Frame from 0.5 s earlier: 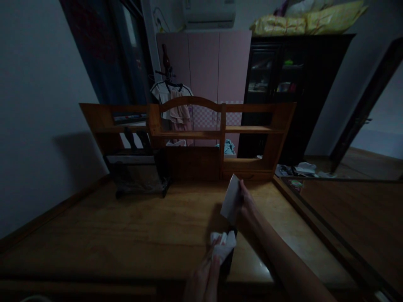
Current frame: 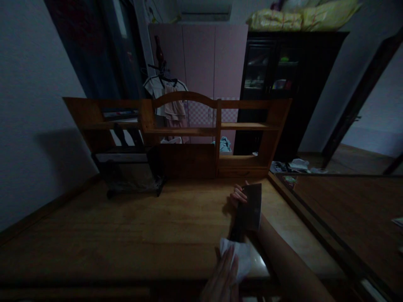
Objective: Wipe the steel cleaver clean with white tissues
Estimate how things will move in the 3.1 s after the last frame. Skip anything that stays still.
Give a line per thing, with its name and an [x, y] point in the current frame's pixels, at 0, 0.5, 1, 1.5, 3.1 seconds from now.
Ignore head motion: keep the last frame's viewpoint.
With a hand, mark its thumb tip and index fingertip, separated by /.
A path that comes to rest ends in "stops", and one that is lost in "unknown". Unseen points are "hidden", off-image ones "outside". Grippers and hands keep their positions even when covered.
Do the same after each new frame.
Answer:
steel cleaver with black handle: [249, 218] [250, 218] [252, 216] [252, 215] [233, 203]
white tissue: [236, 257] [239, 271] [240, 233] [240, 228] [237, 228]
left hand: [233, 281]/[239, 261] [238, 295]/[240, 274] [243, 252]/[249, 231] [243, 248]/[251, 230] [246, 246]/[244, 225]
right hand: [246, 183]/[247, 192] [245, 182]/[247, 190] [245, 183]/[247, 190] [245, 183]/[247, 189] [243, 178]/[235, 185]

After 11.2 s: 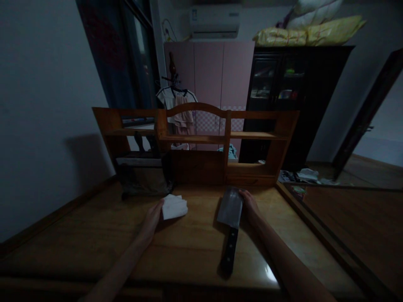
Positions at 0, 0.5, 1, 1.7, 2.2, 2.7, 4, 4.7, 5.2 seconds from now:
steel cleaver with black handle: [230, 220] [232, 215] [226, 198] [151, 168] [135, 88] [145, 118] [148, 133] [142, 142] [142, 142]
white tissue: [174, 207] [180, 214] [219, 210] [146, 133] [124, 53] [137, 94] [147, 118] [161, 134] [161, 145]
left hand: [165, 200]/[169, 201] [175, 210]/[179, 206] [214, 220]/[214, 210] [101, 97]/[136, 117] [78, 3]/[113, 40] [112, 71]/[134, 88] [128, 94]/[141, 109] [163, 122]/[160, 130] [164, 133]/[159, 138]

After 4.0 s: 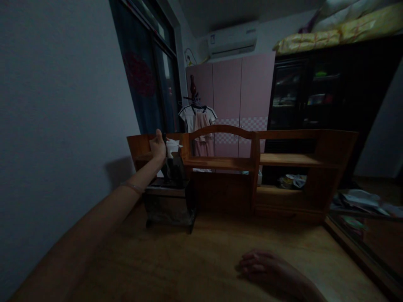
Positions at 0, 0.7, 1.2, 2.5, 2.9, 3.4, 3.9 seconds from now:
steel cleaver with black handle: [174, 164] [168, 174] [168, 174] hidden hidden hidden hidden
white tissue: [173, 148] [185, 163] [186, 175] hidden hidden [193, 219] [246, 221]
black and steel knife rack: [169, 206] [169, 206] [169, 206] [168, 206] [171, 210] [227, 221] [287, 226]
left hand: [157, 129]/[168, 139] [188, 152]/[184, 159] [189, 163]/[183, 167] [152, 206]/[160, 204] [138, 205]/[154, 204] [188, 222]/[201, 219] [256, 232]/[258, 225]
right hand: [260, 261]/[247, 260] [260, 259]/[248, 258] [259, 256]/[248, 259] [179, 206]/[189, 180] [185, 209]/[193, 186] [251, 224]/[251, 194] [320, 225]/[307, 197]

